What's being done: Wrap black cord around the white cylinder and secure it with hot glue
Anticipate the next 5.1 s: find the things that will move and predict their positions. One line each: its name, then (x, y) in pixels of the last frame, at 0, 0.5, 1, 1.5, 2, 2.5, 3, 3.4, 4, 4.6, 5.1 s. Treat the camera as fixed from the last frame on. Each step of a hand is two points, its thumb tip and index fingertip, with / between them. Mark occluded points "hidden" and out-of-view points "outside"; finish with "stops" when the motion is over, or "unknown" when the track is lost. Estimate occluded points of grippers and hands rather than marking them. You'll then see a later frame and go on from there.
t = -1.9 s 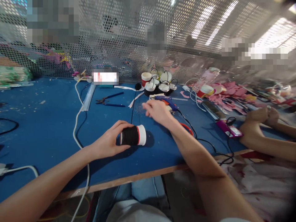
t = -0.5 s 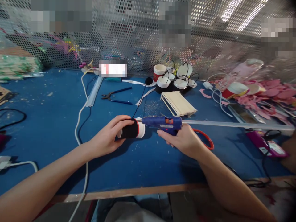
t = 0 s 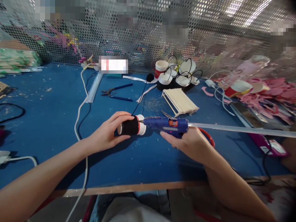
white cup wrapped in black cord: (132, 126) (131, 124) (131, 124) (133, 127) (135, 129) (131, 126) (132, 126) (136, 131) (131, 125) (133, 128) (130, 123)
blue hot glue gun: (169, 125) (169, 128) (169, 129) (170, 126) (168, 122) (169, 127) (171, 127) (169, 124) (169, 128) (169, 123) (185, 90)
left hand: (129, 135)/(134, 119) (129, 133)/(132, 116) (130, 133)/(132, 117) (128, 134)/(135, 122) (127, 135)/(137, 128) (129, 134)/(132, 118) (129, 135)/(134, 121) (129, 138)/(138, 130) (129, 134)/(131, 117) (129, 137)/(134, 120) (128, 132)/(129, 115)
right hand: (163, 130)/(164, 129) (163, 136)/(162, 135) (164, 138)/(161, 137) (165, 133)/(162, 134) (164, 129)/(161, 130) (166, 136)/(164, 135) (165, 133)/(166, 134) (161, 130)/(163, 130) (163, 134)/(165, 133) (161, 130)/(166, 133) (178, 97)/(180, 104)

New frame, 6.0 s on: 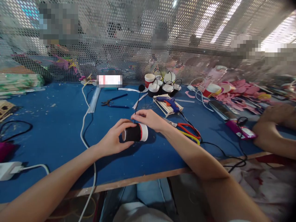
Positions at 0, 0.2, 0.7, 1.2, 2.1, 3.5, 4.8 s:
white cup wrapped in black cord: (136, 133) (134, 130) (137, 134) (138, 135) (135, 133) (138, 134) (140, 144)
black cord with its ball: (137, 105) (142, 106) (143, 106) (142, 106) (139, 106) (142, 107) (137, 107)
left hand: (132, 140)/(137, 126) (132, 139)/(135, 123) (135, 143)/(136, 126) (135, 144)/(138, 126) (133, 135)/(131, 124) (135, 143)/(139, 127) (133, 150)/(144, 132)
right hand: (133, 116)/(132, 120) (139, 113)/(140, 117) (141, 111)/(143, 116) (138, 115)/(141, 119) (136, 119)/(138, 123) (137, 120)/(142, 123) (134, 122)/(137, 124)

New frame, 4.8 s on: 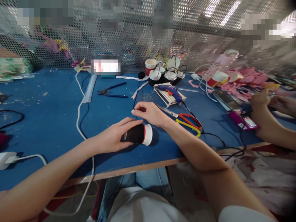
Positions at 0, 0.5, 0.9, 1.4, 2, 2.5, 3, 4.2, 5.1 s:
white cup wrapped in black cord: (139, 134) (136, 124) (132, 119) (130, 116) stops
blue hot glue gun: (172, 93) (172, 93) (171, 87) (173, 76) (158, 103) (159, 105) (157, 110) (158, 106) (159, 107)
black cord with its ball: (136, 96) (139, 87) stops
left hand: (131, 141)/(143, 122) (133, 135)/(136, 116) (129, 127)/(132, 109) (126, 124)/(131, 108) (128, 125)/(132, 110) (129, 123)/(132, 109) (127, 121)/(128, 107) (128, 123)/(131, 110) (129, 124)/(131, 110)
right hand: (132, 112)/(136, 114) (172, 86)/(170, 85) (172, 95)/(174, 96) (168, 93)/(170, 93) (154, 113)/(157, 116) (156, 117)/(155, 117) (157, 119)/(155, 121) (156, 115)/(157, 117) (158, 115)/(157, 118)

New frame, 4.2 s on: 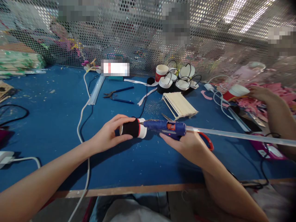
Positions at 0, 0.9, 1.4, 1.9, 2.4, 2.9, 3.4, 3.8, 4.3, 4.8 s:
white cup wrapped in black cord: (134, 128) (134, 128) (135, 131) (132, 128) (135, 131) (130, 124) (133, 126) (135, 128) (140, 139) (140, 143)
blue hot glue gun: (168, 128) (169, 128) (169, 127) (169, 133) (170, 128) (174, 119) (183, 96) (182, 100) (187, 106) (187, 106)
black cord with its ball: (146, 97) (146, 97) (146, 97) (146, 97) (146, 97) (146, 97) (146, 97) (146, 97) (145, 105) (155, 112)
left hand: (131, 136)/(136, 121) (132, 137)/(135, 122) (133, 138)/(137, 123) (131, 129)/(132, 119) (133, 140)/(137, 123) (130, 130)/(130, 116) (131, 133)/(132, 116) (132, 137)/(136, 120) (133, 147)/(143, 136) (136, 150)/(142, 130)
right hand: (163, 132)/(164, 134) (165, 132)/(164, 135) (166, 132)/(164, 133) (165, 139)/(164, 137) (165, 132)/(164, 129) (167, 126)/(170, 125) (182, 98)/(186, 104) (179, 101)/(185, 102) (138, 123)/(135, 125) (154, 114)/(156, 120)

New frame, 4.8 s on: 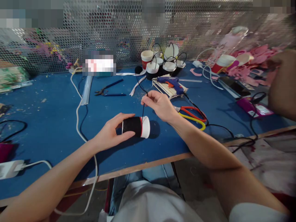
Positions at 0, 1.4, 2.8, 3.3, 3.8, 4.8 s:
white cup wrapped in black cord: (136, 127) (139, 126) (136, 125) (136, 125) (141, 133) (135, 125)
blue hot glue gun: (172, 83) (172, 83) (172, 83) (172, 83) (172, 83) (170, 74)
black cord with its ball: (143, 96) (139, 95) (137, 94) (137, 94) (134, 94) (131, 88)
left hand: (133, 133)/(135, 116) (133, 136)/(142, 123) (135, 134)/(135, 116) (135, 134)/(137, 118) (137, 141)/(142, 121) (133, 135)/(134, 116)
right hand: (142, 98)/(146, 103) (136, 110)/(142, 113) (135, 110)/(139, 113) (136, 111)/(139, 114) (131, 113)/(135, 116) (171, 86)/(175, 78)

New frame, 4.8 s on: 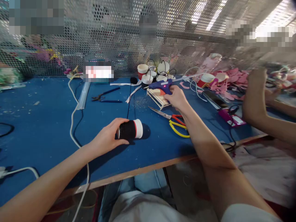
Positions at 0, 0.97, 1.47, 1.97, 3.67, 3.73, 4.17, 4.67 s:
white cup wrapped in black cord: (130, 130) (123, 122) (122, 121) (122, 120) (123, 123) (124, 123) (127, 126) (121, 121)
blue hot glue gun: (163, 86) (151, 114) (151, 118) hidden (151, 116) (151, 116) (150, 113) (150, 113)
left hand: (128, 140)/(129, 121) (123, 129)/(123, 115) (124, 128)/(121, 114) (124, 128)/(121, 114) (124, 130)/(121, 116) (125, 131)/(123, 116) (125, 135)/(127, 120) (123, 128)/(120, 114)
right hand: (163, 96)/(167, 90) (149, 122)/(149, 122) (149, 124)/(148, 126) unknown

